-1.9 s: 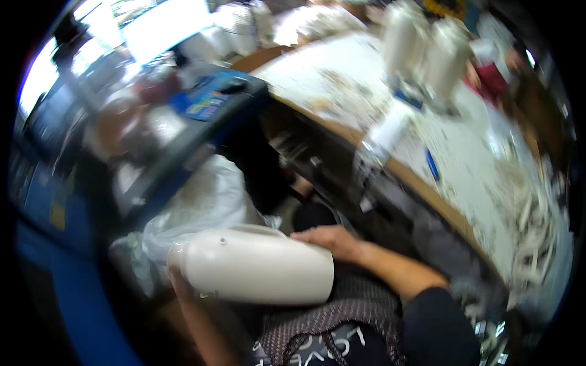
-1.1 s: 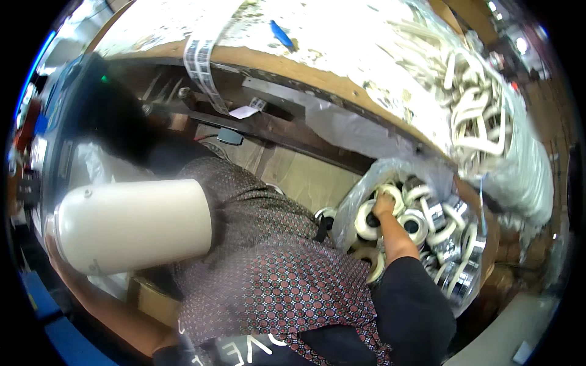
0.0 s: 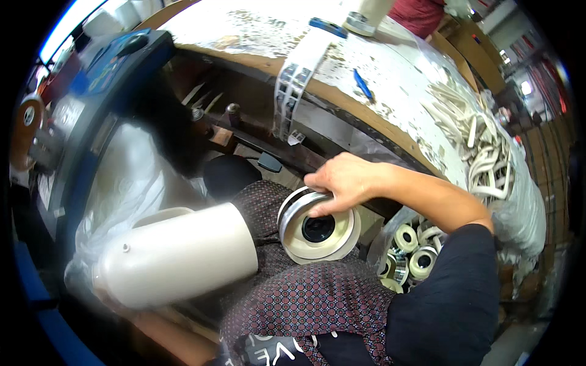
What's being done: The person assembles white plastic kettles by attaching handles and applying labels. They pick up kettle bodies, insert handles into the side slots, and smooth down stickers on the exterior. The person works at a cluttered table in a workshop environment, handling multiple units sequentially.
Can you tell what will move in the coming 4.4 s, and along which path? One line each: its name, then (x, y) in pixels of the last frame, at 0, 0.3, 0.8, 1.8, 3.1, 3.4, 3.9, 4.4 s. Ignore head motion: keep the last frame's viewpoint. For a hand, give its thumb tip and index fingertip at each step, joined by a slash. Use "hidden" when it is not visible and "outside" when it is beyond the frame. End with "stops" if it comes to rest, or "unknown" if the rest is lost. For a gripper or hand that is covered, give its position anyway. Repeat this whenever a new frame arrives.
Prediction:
white plastic kettle body: (176, 256) (163, 271) (184, 238) (149, 239) (143, 199) (185, 186) (155, 230) (188, 232)
chrome-banded kettle base: (318, 225) (296, 229) (221, 140) (208, 169) (260, 150) (271, 133) (232, 198) hidden
left hand: (96, 288)/(99, 264) (114, 335)/(109, 306) (133, 298)/(129, 267) (120, 257)/(112, 237) (55, 269)/(58, 229) (99, 263)/(100, 239) (94, 267)/(83, 255) (143, 237)/(133, 247)
right hand: (318, 215)/(327, 187) (309, 240)/(280, 219) (245, 207)/(245, 113) (228, 189)/(217, 147) (311, 117)/(264, 116) (278, 157)/(282, 116) (377, 98)/(390, 89) (429, 142)/(439, 128)

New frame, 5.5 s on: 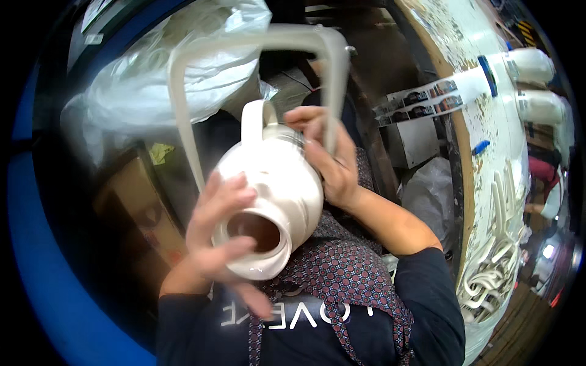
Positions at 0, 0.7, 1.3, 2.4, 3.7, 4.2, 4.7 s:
white plastic kettle body: (270, 194) (161, 268) (349, 311) (547, 127) (551, 122) stops
chrome-banded kettle base: (291, 137) hidden hidden (515, 126) hidden (526, 118) (526, 118)
white U-shaped kettle handle: (261, 38) (263, 65) (309, 75) hidden hidden hidden hidden
small shiny sticker label: hidden hidden hidden hidden hidden (296, 134) (282, 128)
left hand: (281, 283)/(234, 228) (241, 147)/(240, 103) (238, 174)/(249, 160) (289, 135)/(290, 131) (282, 130)/(281, 119) (294, 142)/(299, 118) (281, 124)/(285, 103)
right hand: (306, 145)/(306, 136) (316, 236)/(290, 181) (315, 282)/(320, 272) (533, 119)/(543, 138) (350, 153)/(352, 154) (314, 136)/(315, 131) (305, 131)/(308, 125)

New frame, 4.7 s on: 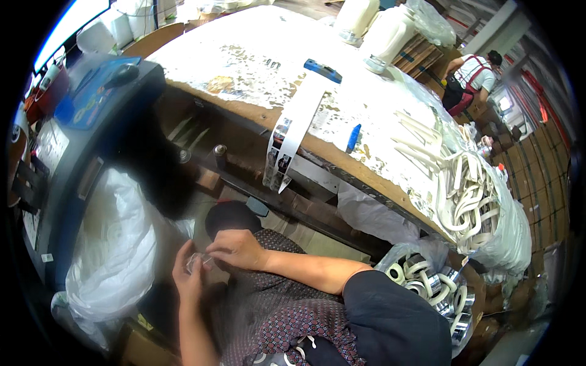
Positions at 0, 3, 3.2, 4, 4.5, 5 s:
small shiny sticker label: (200, 262) (203, 245) (201, 246) (199, 249) (202, 242) (207, 237)
right hand: (214, 254)/(212, 249) (215, 240)/(213, 236) (214, 241)/(212, 237) (212, 245)/(212, 242) (218, 235)/(217, 232) (224, 231)/(222, 228)

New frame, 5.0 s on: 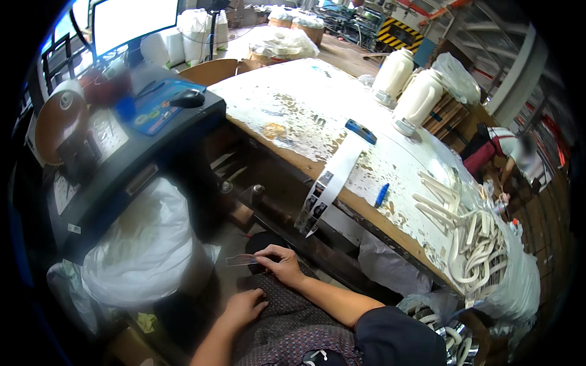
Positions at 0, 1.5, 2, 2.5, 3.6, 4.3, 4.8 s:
white plastic kettle body: hidden outside outside outside (212, 293) (209, 292) (206, 276)
small shiny sticker label: (241, 261) (269, 238) (223, 266) (238, 175) (258, 328) (253, 327) hidden
left hand: (268, 304)/(262, 297) (238, 311)/(231, 309) outside outside (234, 347)/(210, 326) (247, 333)/(196, 321) (236, 335)/(196, 319)
right hand: (258, 259)/(256, 256) (284, 240)/(282, 237) (238, 262)/(238, 260) (227, 289)/(267, 168) (268, 315)/(268, 316) (261, 317)/(262, 316) (225, 320)/(231, 274)

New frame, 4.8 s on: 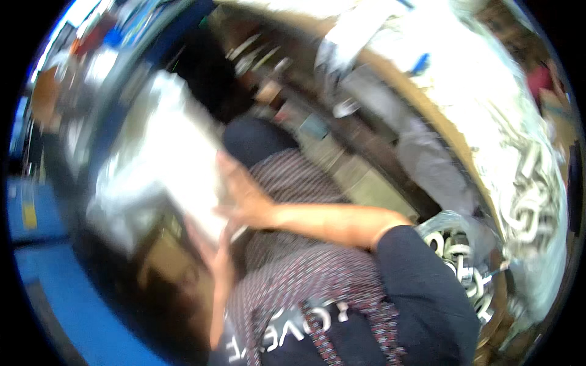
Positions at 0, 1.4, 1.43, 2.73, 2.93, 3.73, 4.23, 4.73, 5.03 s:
white plastic kettle body: (190, 165) (156, 236) (134, 238) (242, 190) (239, 190) (149, 224) (168, 242) (154, 220) (182, 170)
white gasket ring: hidden hidden hidden hidden hidden (209, 188) (228, 197) hidden hidden
left hand: (225, 230)/(189, 213) (154, 246)/(103, 127) (150, 249)/(89, 129) (254, 201)/(244, 198) (253, 200)/(243, 196) (242, 204)/(123, 177) (259, 210)/(143, 190) (127, 211)/(120, 202) (112, 163)/(131, 155)
right hand: (214, 212)/(219, 158) (147, 251)/(159, 219) (140, 250)/(148, 217) (149, 140)/(157, 132) (148, 144)/(156, 134) (241, 185)/(218, 196) (255, 195)/(237, 202) (224, 242)/(153, 238) (255, 129)/(224, 102)

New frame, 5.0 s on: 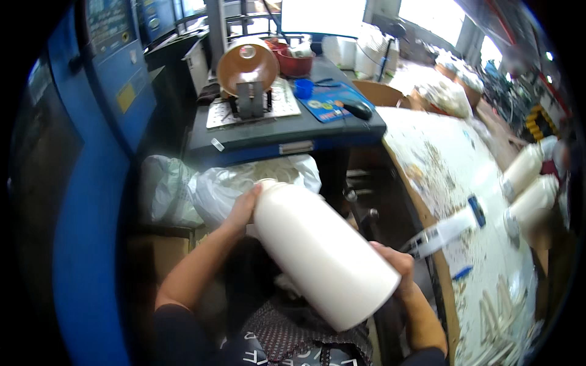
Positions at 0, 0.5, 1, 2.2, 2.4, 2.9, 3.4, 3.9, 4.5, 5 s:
white plastic kettle body: (322, 254) (313, 34) (260, 67) (256, 74) stops
white plastic kettle body: (247, 68) (206, 54) (150, 170) (286, 269) (280, 259) (284, 285) (289, 280) (266, 236) (255, 239) (262, 245)
chrome-banded kettle base: hidden hidden hidden hidden hidden outside outside outside (338, 230) (342, 235)
left hand: (253, 178)/(263, 186) (206, 78)/(213, 74) (164, 230)/(159, 222) (237, 195)/(246, 188) (241, 183)/(246, 172) (224, 217)/(232, 223) (251, 199)/(243, 199) (173, 199)/(196, 191) (183, 244)/(197, 233) (190, 238)/(207, 231)
right hand: (372, 266)/(375, 241) (319, 48)/(321, 49) (282, 73)/(282, 59) outside outside outside outside outside/(405, 363) (324, 271)/(365, 224) (321, 278)/(363, 227)

